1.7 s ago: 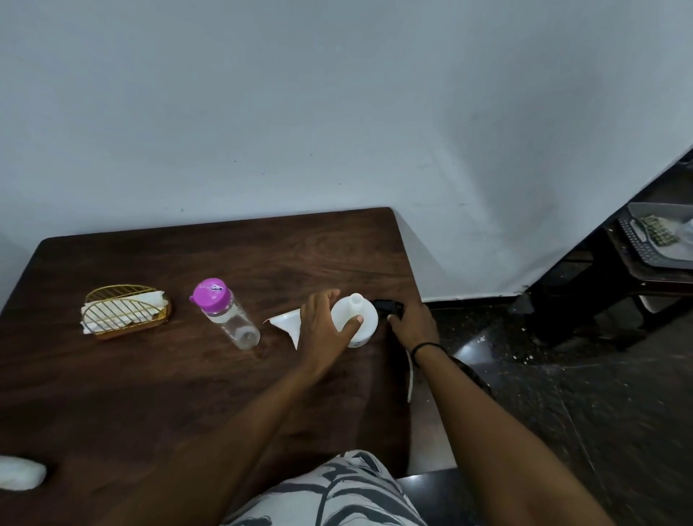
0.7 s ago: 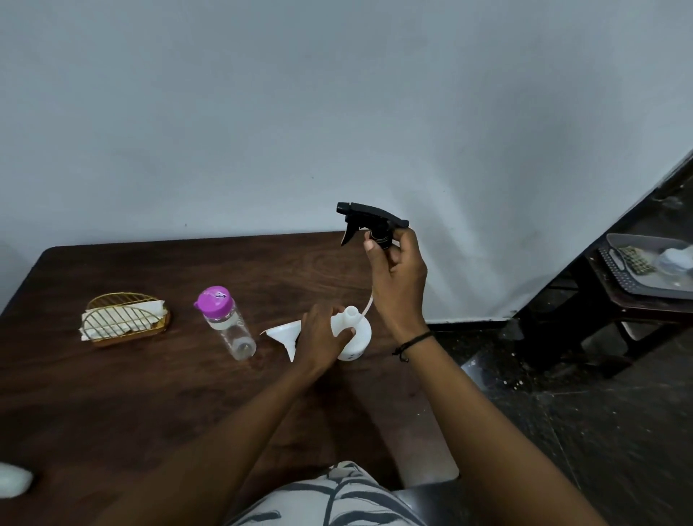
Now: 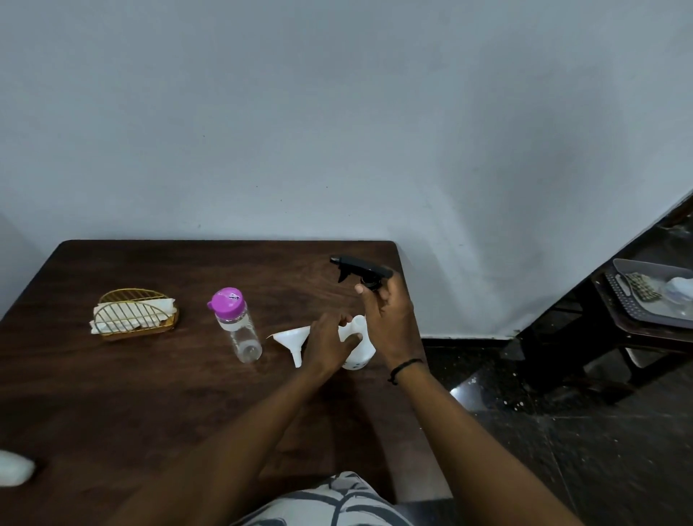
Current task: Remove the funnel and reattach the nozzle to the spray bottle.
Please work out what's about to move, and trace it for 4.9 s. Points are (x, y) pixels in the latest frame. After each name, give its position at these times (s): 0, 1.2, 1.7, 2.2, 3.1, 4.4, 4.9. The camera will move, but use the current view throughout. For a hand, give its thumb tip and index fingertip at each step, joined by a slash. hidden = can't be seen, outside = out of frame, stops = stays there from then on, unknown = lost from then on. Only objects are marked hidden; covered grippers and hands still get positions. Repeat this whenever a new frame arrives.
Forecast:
black spray nozzle: (363, 270) (353, 312) (354, 311) (355, 316) (355, 314) (359, 313) (350, 310)
left hand: (359, 334)/(350, 323) (351, 335)/(353, 324) (349, 336)/(354, 329) (351, 336)/(356, 332) (359, 327)/(367, 327) (353, 336)/(350, 333) (359, 331)/(348, 331)
right hand: (361, 288)/(368, 274) (351, 327)/(353, 308) (345, 323)/(356, 315) (346, 325)/(359, 315) (350, 328)/(358, 319) (350, 328)/(361, 321) (358, 324)/(356, 312)

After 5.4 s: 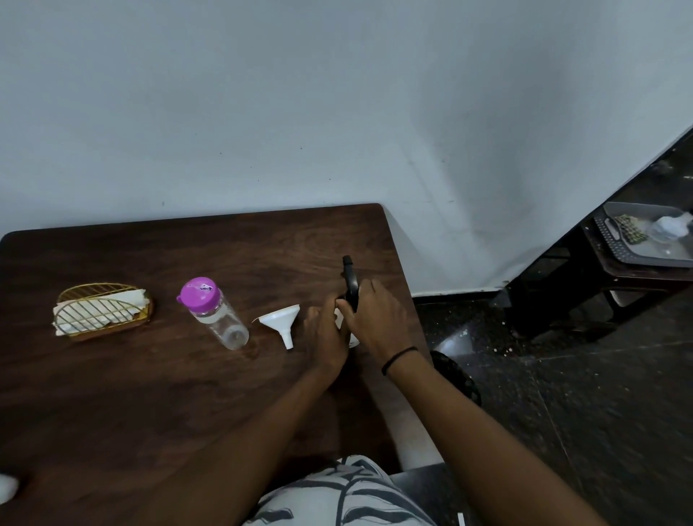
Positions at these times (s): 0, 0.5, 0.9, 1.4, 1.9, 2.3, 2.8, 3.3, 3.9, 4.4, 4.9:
black spray nozzle: (351, 282) (349, 288) (349, 291) (348, 291) (352, 291) (353, 291) (352, 289) (354, 290) (359, 294) (359, 296) (369, 306)
white spray bottle: (349, 329) (347, 329) (346, 330) (347, 329) (348, 331) (349, 332) (349, 332) (352, 337) (354, 340) (353, 339) (355, 356)
left hand: (345, 318)/(336, 306) (343, 318)/(341, 310) (341, 317)/(339, 314) (343, 309)/(341, 313) (345, 311)/(339, 312) (341, 320)/(339, 321) (347, 312)/(338, 317) (343, 322)/(341, 326) (350, 322)/(350, 322) (343, 328)/(345, 324) (348, 329)/(352, 339)
right hand: (340, 298)/(356, 293) (336, 304)/(349, 297) (335, 309)/(356, 301) (343, 312)/(359, 285) (339, 310)/(348, 298) (337, 313)/(357, 306) (340, 311)/(352, 293) (339, 314)/(348, 297) (343, 319)/(350, 306) (342, 318)/(349, 309) (333, 320)/(361, 290)

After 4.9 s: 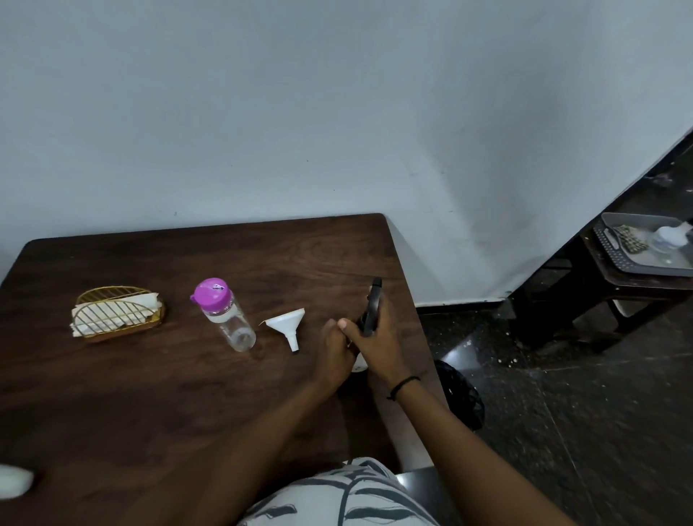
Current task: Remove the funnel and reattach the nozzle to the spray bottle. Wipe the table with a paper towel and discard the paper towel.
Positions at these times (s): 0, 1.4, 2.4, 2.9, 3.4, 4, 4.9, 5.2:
black spray nozzle: (371, 308) (394, 400) (387, 400) (398, 338) (370, 286) stops
white spray bottle: (358, 356) (440, 492) (443, 495) (416, 412) (361, 322) stops
left hand: (352, 330)/(355, 340) (297, 384)/(308, 379) (312, 381)/(320, 378) (304, 377)/(313, 375) (297, 370)/(306, 366) (299, 350)/(306, 346) (65, 301)/(68, 294) (87, 309)/(70, 303)
right hand: (337, 320)/(364, 293) (379, 425)/(392, 430) (374, 421)/(379, 406) (383, 357)/(389, 366) (349, 294)/(351, 284) (378, 333)/(405, 299) (129, 277)/(121, 271) (146, 307)/(144, 292)

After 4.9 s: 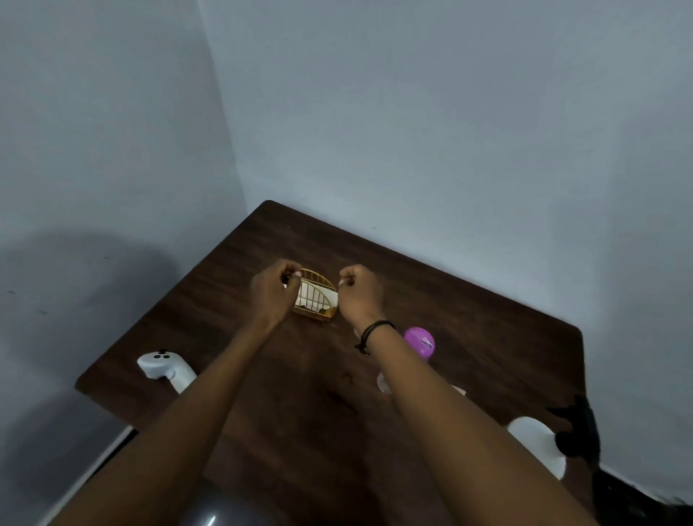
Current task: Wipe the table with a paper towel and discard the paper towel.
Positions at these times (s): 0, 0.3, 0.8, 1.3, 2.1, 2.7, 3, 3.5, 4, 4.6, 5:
folded white paper towel: hidden hidden hidden (313, 291) (337, 270) (408, 274) (457, 327) (502, 503) (465, 516) (476, 470) (463, 484)
left hand: (296, 276)/(300, 270) (294, 282)/(284, 270) (305, 287)/(289, 280) (301, 288)/(285, 278) (338, 290)/(321, 259) (372, 276)/(378, 267) (436, 319)/(442, 315) (457, 473)/(467, 474) (423, 488)/(434, 483) (468, 509)/(468, 482) (445, 521)/(451, 489)
right hand: (347, 282)/(342, 272) (333, 305)/(336, 290) (331, 312)/(330, 297) (333, 303)/(331, 289) (356, 260)/(353, 254) (444, 262)/(442, 259) (471, 343)/(495, 311) outside/(539, 514) outside (492, 525)/(490, 507) outside/(469, 513)

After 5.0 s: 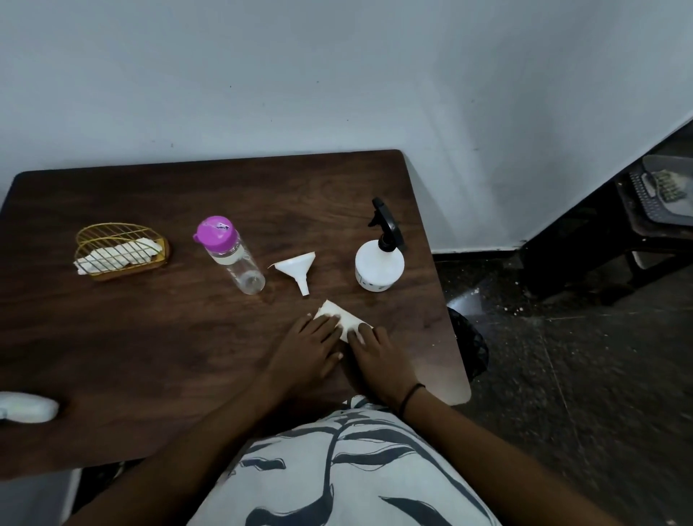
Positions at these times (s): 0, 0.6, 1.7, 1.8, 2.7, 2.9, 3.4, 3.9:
folded white paper towel: (343, 321) (352, 323) (361, 315) (367, 307) (332, 344) (358, 356) (462, 353) (515, 347)
left hand: (339, 354)/(339, 329) (350, 355)/(351, 333) (357, 339)/(355, 317) (362, 332)/(359, 312) (320, 360)/(320, 341) (328, 348)/(332, 343) (443, 339)/(445, 340) (491, 329)/(491, 320)
right hand: (359, 349)/(357, 337) (370, 357)/(369, 342) (375, 344)/(376, 334) (385, 332)/(387, 326) (355, 357)/(346, 355) (375, 353)/(367, 356) (488, 361)/(489, 354) (540, 360)/(538, 354)

